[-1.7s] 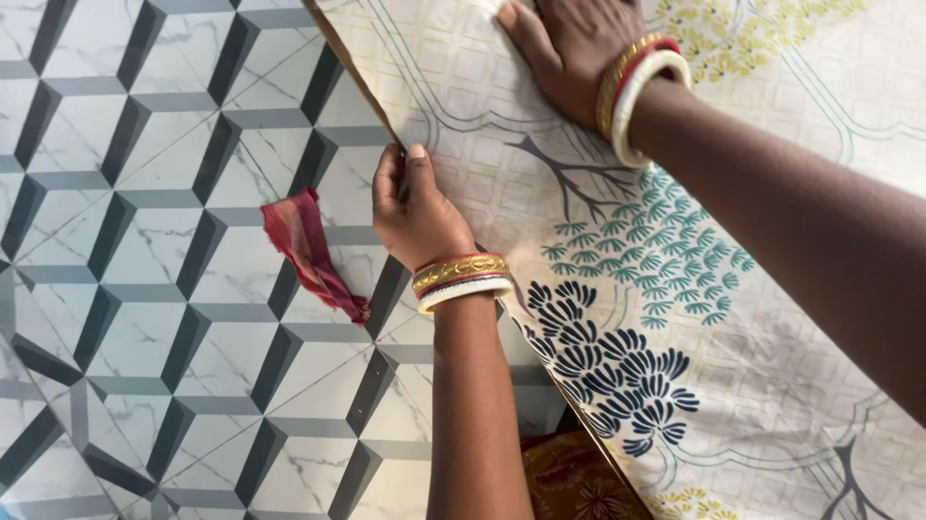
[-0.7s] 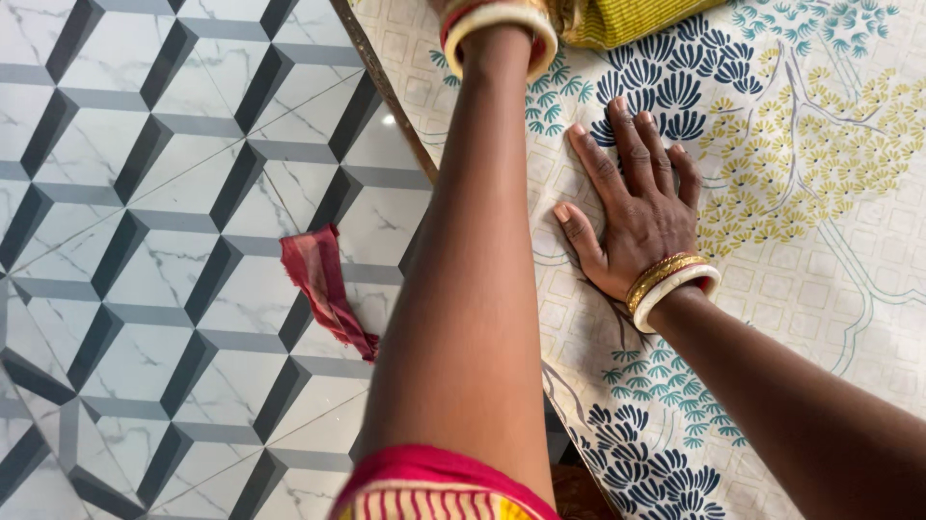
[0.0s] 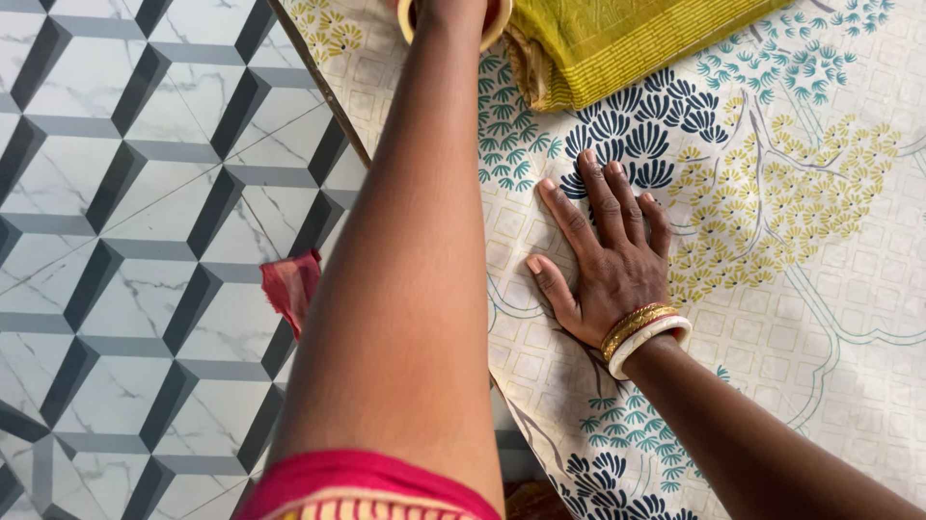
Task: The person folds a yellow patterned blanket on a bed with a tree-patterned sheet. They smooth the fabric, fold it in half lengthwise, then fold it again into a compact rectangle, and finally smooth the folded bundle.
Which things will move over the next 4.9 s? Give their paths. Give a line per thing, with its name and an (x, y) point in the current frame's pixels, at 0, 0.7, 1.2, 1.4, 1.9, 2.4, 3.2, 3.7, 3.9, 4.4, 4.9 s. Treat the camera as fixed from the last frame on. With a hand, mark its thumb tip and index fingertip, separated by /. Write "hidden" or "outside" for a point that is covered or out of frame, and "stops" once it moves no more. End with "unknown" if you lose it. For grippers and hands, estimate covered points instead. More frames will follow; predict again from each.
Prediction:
yellow patterned blanket: (622, 40) outside outside outside outside stops
left hand: outside outside outside outside (462, 178)/(392, 178) (445, 156)/(442, 162) (403, 84)/(393, 97) (393, 66)/(401, 79) (394, 63)/(403, 74) outside/(343, 36) outside/(316, 7)
right hand: (534, 261)/(548, 186) (538, 267)/(551, 191) (536, 268)/(550, 193) (538, 266)/(551, 192) (537, 261)/(549, 186) (538, 257)/(552, 183) (539, 265)/(555, 194) (528, 249)/(536, 177) (456, 181)/(445, 107) (419, 162)/(395, 93) (417, 159)/(391, 92)

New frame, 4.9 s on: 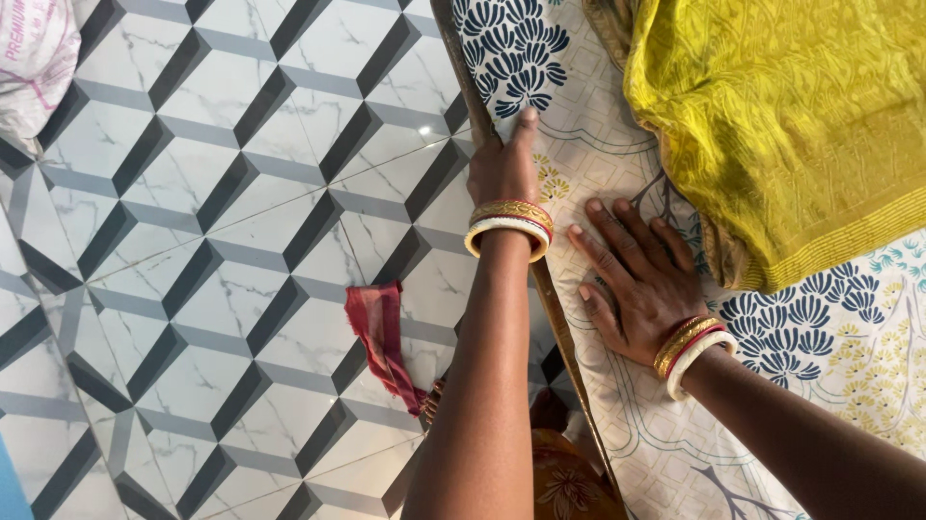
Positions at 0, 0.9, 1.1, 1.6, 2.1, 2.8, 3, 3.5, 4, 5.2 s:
left hand: (529, 103)/(496, 117) outside outside outside/(464, 4) outside outside outside outside outside outside
right hand: (586, 287)/(576, 228) (589, 292)/(575, 231) (586, 291)/(573, 228) (584, 289)/(573, 228) (583, 299)/(573, 243) outside outside outside outside (829, 58)/(864, 152)

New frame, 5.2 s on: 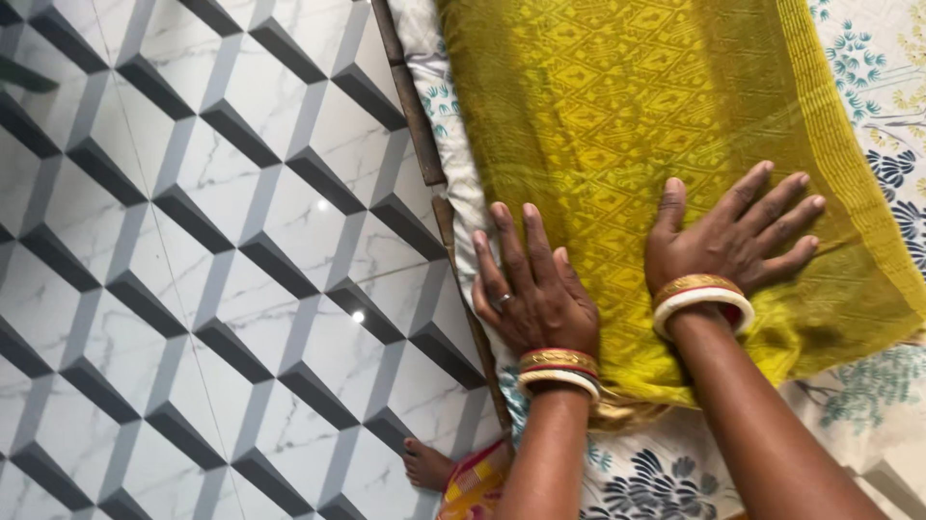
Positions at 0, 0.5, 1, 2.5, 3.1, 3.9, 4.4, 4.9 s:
left hand: (562, 251)/(530, 206) (702, 208)/(712, 133) (640, 13)/outside outside outside outside outside outside
right hand: (680, 186)/(781, 166) (695, 201)/(763, 168) (703, 197)/(753, 171) (739, 8)/(808, 37) outside (711, 49)/(760, 74) (889, 237)/outside (919, 98)/outside

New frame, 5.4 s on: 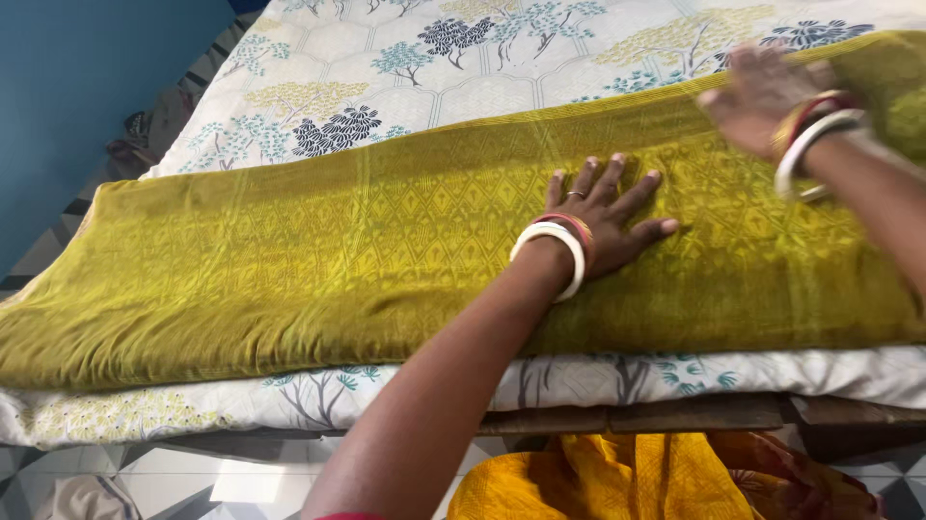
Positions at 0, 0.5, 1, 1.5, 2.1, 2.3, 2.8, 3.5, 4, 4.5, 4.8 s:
yellow patterned blanket: (470, 238) (470, 238) (522, 243) (525, 241) (519, 237) (524, 239) (530, 240) (525, 238) (509, 249) stops
left hand: (662, 220)/(638, 167) (732, 248)/(699, 192) outside outside outside outside outside outside outside/(914, 117) (756, 112)/(738, 82) (725, 97)/(691, 98)
right hand: (703, 103)/(734, 53) (862, 144)/outside outside outside outside outside outside outside (889, 117)/(919, 166) (807, 59)/(838, 77) (740, 85)/(743, 94)

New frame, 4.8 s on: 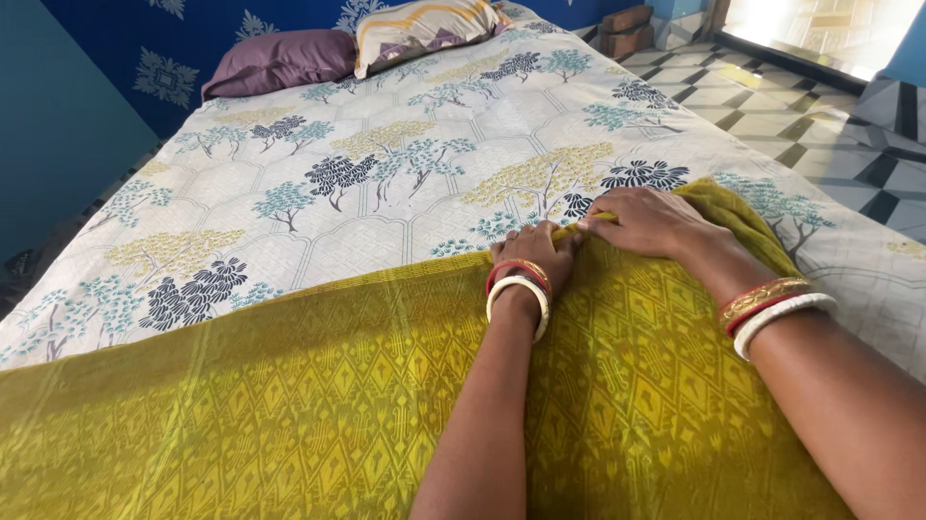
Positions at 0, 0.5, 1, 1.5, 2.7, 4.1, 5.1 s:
yellow patterned blanket: (398, 397) (382, 400) (415, 398) (347, 413) (383, 381) (354, 477) (338, 493)
left hand: (574, 233)/(550, 230) (545, 224)/(530, 239) (485, 241)/(458, 263) (440, 255)/(440, 268) (333, 282)/(337, 301) (255, 321)/(267, 331) (164, 327)/(172, 342)
right hand: (585, 222)/(593, 226) (569, 213)/(591, 231) (543, 223)/(569, 244) (435, 229)/(460, 247) (351, 273)/(377, 297) (219, 307)/(252, 313) (177, 317)/(211, 351)

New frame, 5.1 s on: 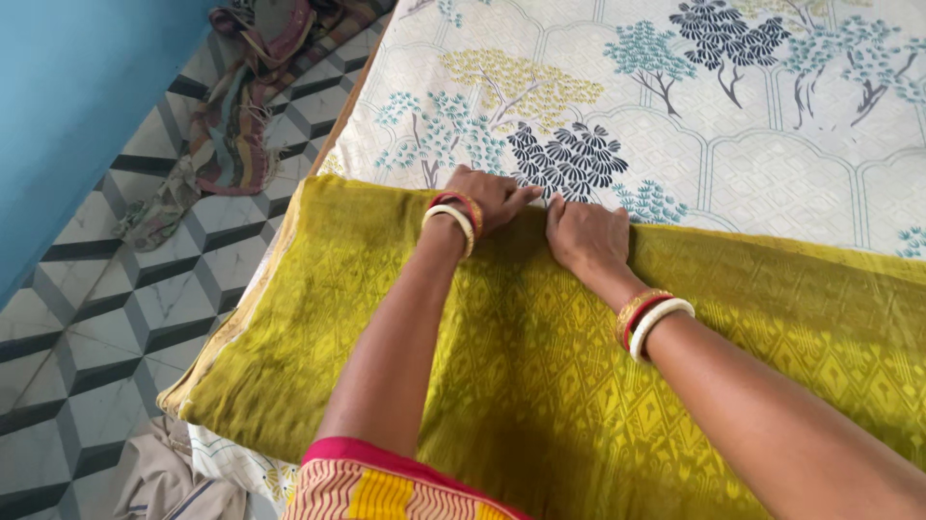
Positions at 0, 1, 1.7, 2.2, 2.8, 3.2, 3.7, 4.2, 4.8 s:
yellow patterned blanket: (593, 376) (578, 363) (568, 361) (585, 364) (543, 340) (539, 346) (531, 354) (544, 356) (545, 350)
left hand: (528, 191)/(509, 199) (431, 177)/(402, 202) (412, 165)/(401, 183) (367, 161)/(362, 190) (347, 219)/(312, 235) (334, 227)/(318, 227) (345, 249)/(297, 248) (365, 241)/(323, 236) (331, 289)/(287, 285)
right hand: (554, 191)/(567, 234) (476, 178)/(493, 213) (416, 171)/(431, 205) (368, 178)/(383, 189) (344, 181)/(350, 179) (335, 222)/(328, 214) (338, 199)/(339, 182) (334, 196)/(346, 191) (295, 246)/(335, 241)

